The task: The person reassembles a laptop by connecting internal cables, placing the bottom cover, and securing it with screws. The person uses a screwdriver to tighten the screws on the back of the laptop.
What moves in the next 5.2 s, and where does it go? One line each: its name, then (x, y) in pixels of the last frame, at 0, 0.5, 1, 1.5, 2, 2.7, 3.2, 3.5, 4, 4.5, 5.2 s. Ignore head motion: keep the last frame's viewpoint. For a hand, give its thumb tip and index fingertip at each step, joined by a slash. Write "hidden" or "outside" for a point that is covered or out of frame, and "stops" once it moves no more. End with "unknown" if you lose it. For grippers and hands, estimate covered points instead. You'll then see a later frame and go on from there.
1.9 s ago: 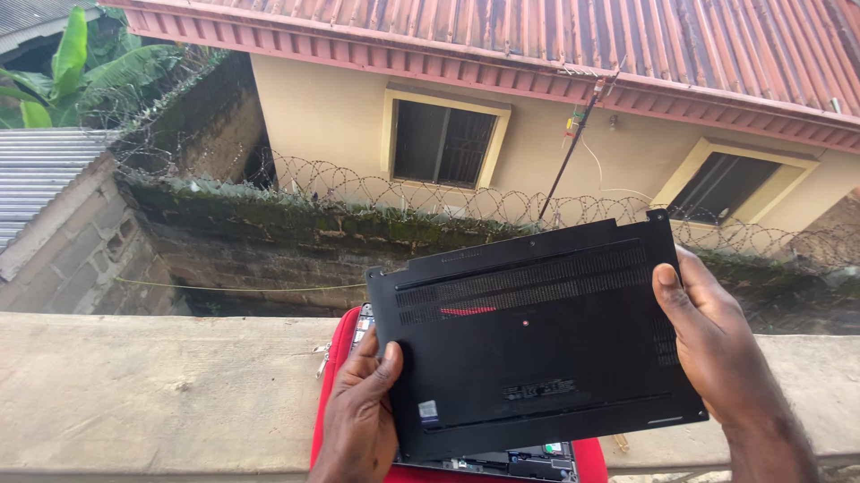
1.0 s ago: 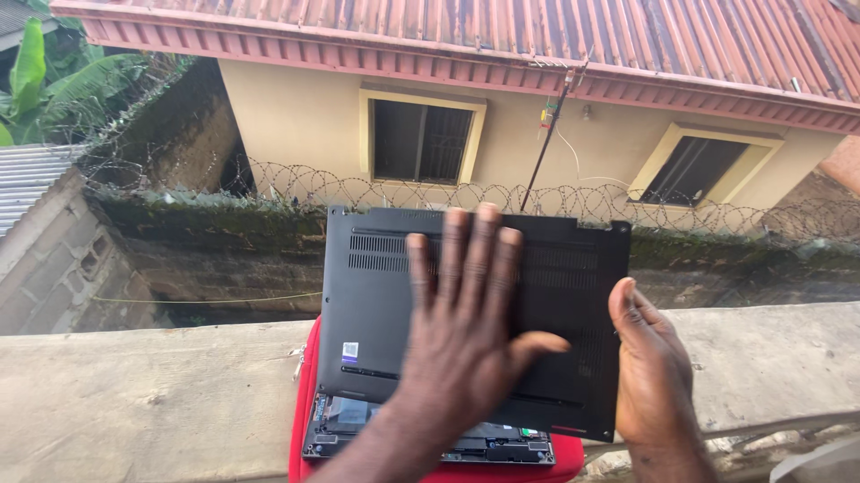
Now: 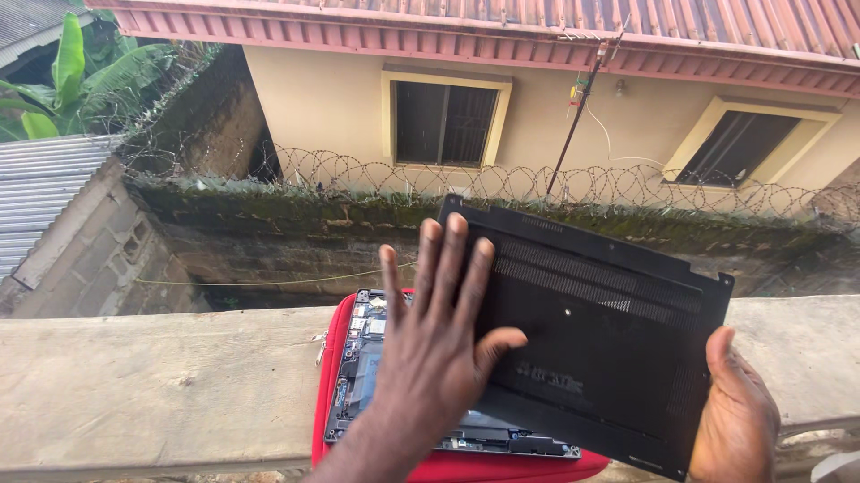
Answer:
black laptop bottom cover: (571, 335) (506, 292) (575, 298) (552, 307) (490, 347) (553, 247) (476, 344) (454, 387) (455, 395) (450, 386) (540, 399)
left hand: (524, 339)/(473, 239) (606, 471)/(632, 424) (419, 361)/(423, 378) (399, 330)/(406, 306) (334, 290)/(327, 293) (370, 296)/(364, 266) (340, 333)/(335, 358) (328, 389)/(318, 414) (330, 392)/(320, 420) (335, 384)/(320, 412) (357, 401)/(359, 409)
right hand: (729, 332)/(686, 319) (689, 306)/(646, 300) (737, 312)/(701, 296) (702, 305)/(678, 292) (646, 422)/(613, 340) (688, 310)/(683, 275) (582, 330)/(580, 299) (571, 362)/(567, 339) (572, 366)/(564, 354) (548, 354)/(559, 340) (654, 367)/(646, 350)

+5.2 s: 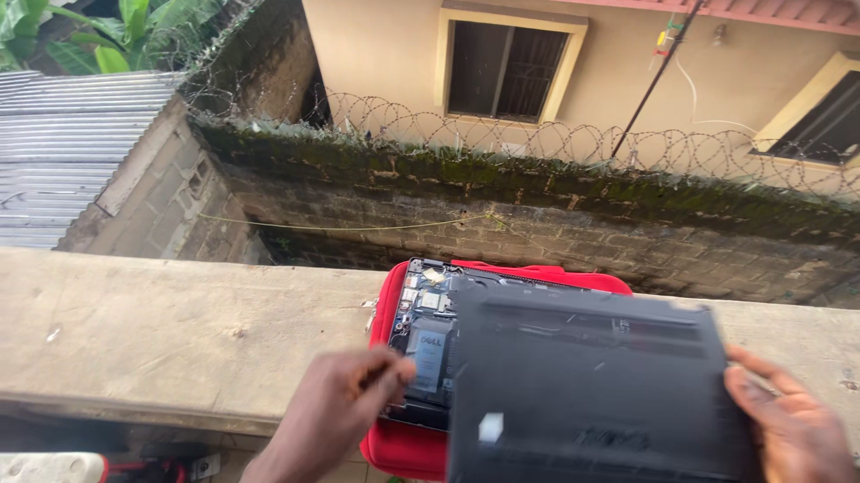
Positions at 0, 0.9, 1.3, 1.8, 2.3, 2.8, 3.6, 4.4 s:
black laptop bottom cover: (591, 389) (558, 356) (612, 330) (605, 344) (567, 360) (528, 364) (523, 362) (513, 363)
left hand: (404, 376)/(404, 383) (397, 298)/(431, 288) (409, 308)/(443, 296) (409, 312)/(439, 289) (400, 293)/(408, 258) (414, 292)/(411, 277) (416, 295)/(419, 282) (412, 295)/(426, 282)
right hand: (738, 376)/(727, 353) (688, 348)/(679, 329) (734, 341)/(729, 327) (735, 346)/(725, 331) (696, 346)/(688, 329) (659, 341)/(652, 324) (634, 350)/(651, 333) (622, 352)/(638, 340)

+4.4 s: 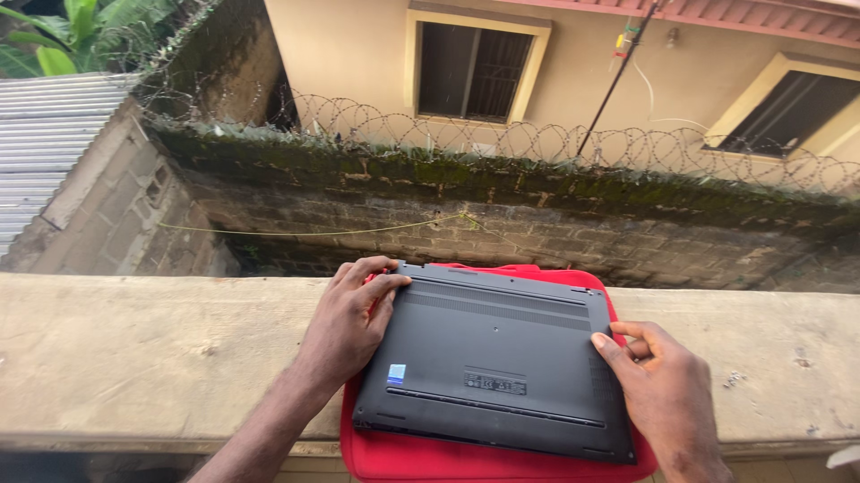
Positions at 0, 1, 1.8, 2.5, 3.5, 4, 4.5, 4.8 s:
black laptop bottom cover: (494, 360) (674, 249) (634, 279) (621, 275) (696, 250) (590, 290) (515, 333) (506, 347)
left hand: (390, 297)/(404, 283) (408, 295)/(419, 287) (410, 302)/(424, 293) (419, 305)/(432, 292) (411, 310)/(424, 294) (400, 301)/(422, 284) (378, 275)/(390, 260) (396, 282)/(399, 272)
right hand: (599, 341)/(614, 328) (750, 324)/(727, 312) (742, 334)/(717, 319) (711, 334)/(699, 316) (760, 341)/(748, 324) (700, 332)/(701, 311) (629, 332)/(636, 305) (612, 336)/(620, 306)

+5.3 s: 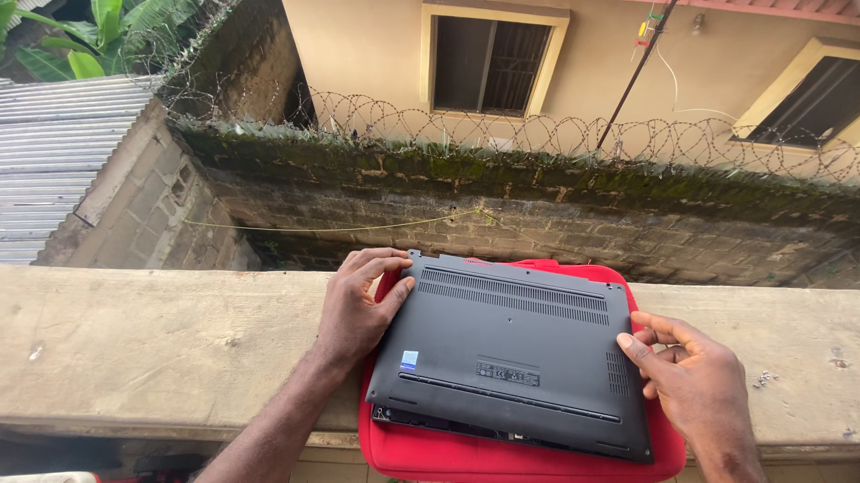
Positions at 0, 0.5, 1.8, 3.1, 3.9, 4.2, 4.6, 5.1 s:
black laptop bottom cover: (508, 349) (507, 346) (500, 350) (506, 356) (508, 368) (506, 368) (509, 361) (504, 349)
left hand: (410, 284)/(409, 266) (410, 288)/(407, 281) (412, 294)/(431, 266) (433, 307)/(439, 271) (433, 307)/(439, 277) (432, 309)/(436, 272) (432, 309)/(404, 241) (432, 308)/(424, 263)
right hand: (623, 340)/(634, 318) (623, 343)/(633, 319) (593, 338)/(577, 305) (537, 362)/(547, 303) (418, 453)/(386, 402) (419, 453)/(384, 404) (421, 443)/(411, 374) (522, 377)/(534, 312)

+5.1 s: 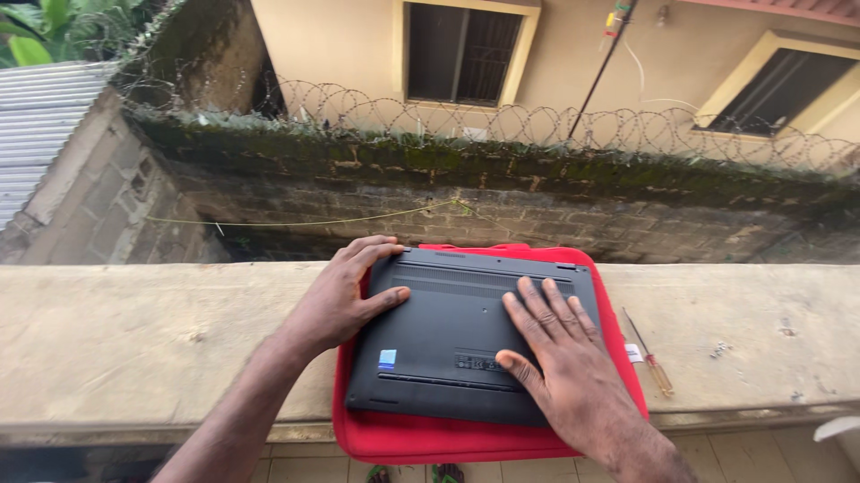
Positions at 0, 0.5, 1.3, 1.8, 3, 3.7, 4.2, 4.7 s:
black laptop bottom cover: (481, 333) (476, 328) (474, 326) (464, 333) (494, 289) (494, 315) (490, 325) (493, 325)
Dell laptop body: (481, 335) (481, 335) (476, 329) (468, 337) (495, 315) (500, 334) (490, 343) (493, 343)
left hand: (408, 294)/(399, 248) (419, 283)/(398, 248) (473, 267)/(450, 262) (459, 258)/(451, 258) (479, 334)/(477, 328) (487, 366)/(508, 394) (501, 403)/(511, 431) (559, 387)/(576, 339)
right hand: (499, 359)/(511, 295) (507, 343)/(515, 287) (504, 341)/(504, 291) (539, 333)/(539, 296) (467, 199)/(466, 197) (432, 244)/(436, 232) (430, 242)/(454, 234) (581, 261)/(575, 252)

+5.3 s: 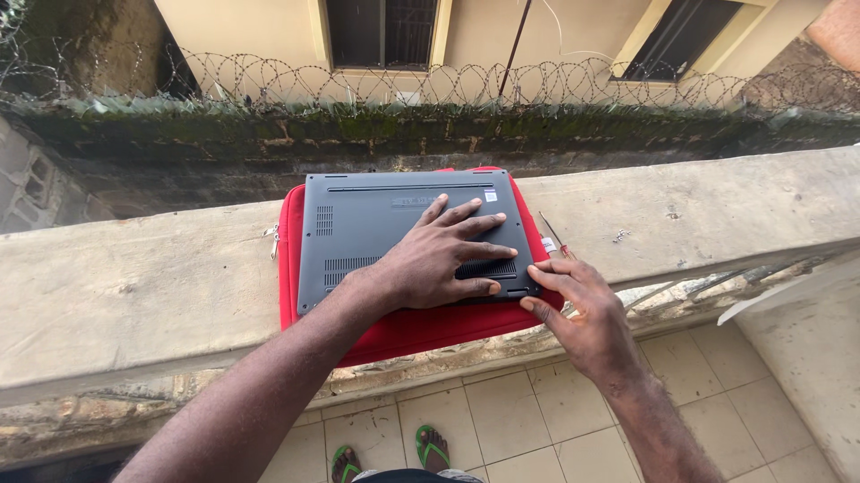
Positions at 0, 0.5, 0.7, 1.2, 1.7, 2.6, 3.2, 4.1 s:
left hand: (499, 292)/(510, 257) (513, 236)/(500, 186) (509, 232)/(499, 185) (513, 231)/(505, 186) (491, 249)/(499, 215) (309, 308)/(329, 288) (383, 331)/(412, 296) (429, 364)/(416, 306)
right hand: (525, 309)/(530, 272) (524, 308)/(529, 271) (524, 303)/(531, 266) (521, 303)/(532, 266) (521, 303)/(529, 270) (513, 323)/(512, 274) (514, 324)/(481, 278) (447, 342)/(432, 304)

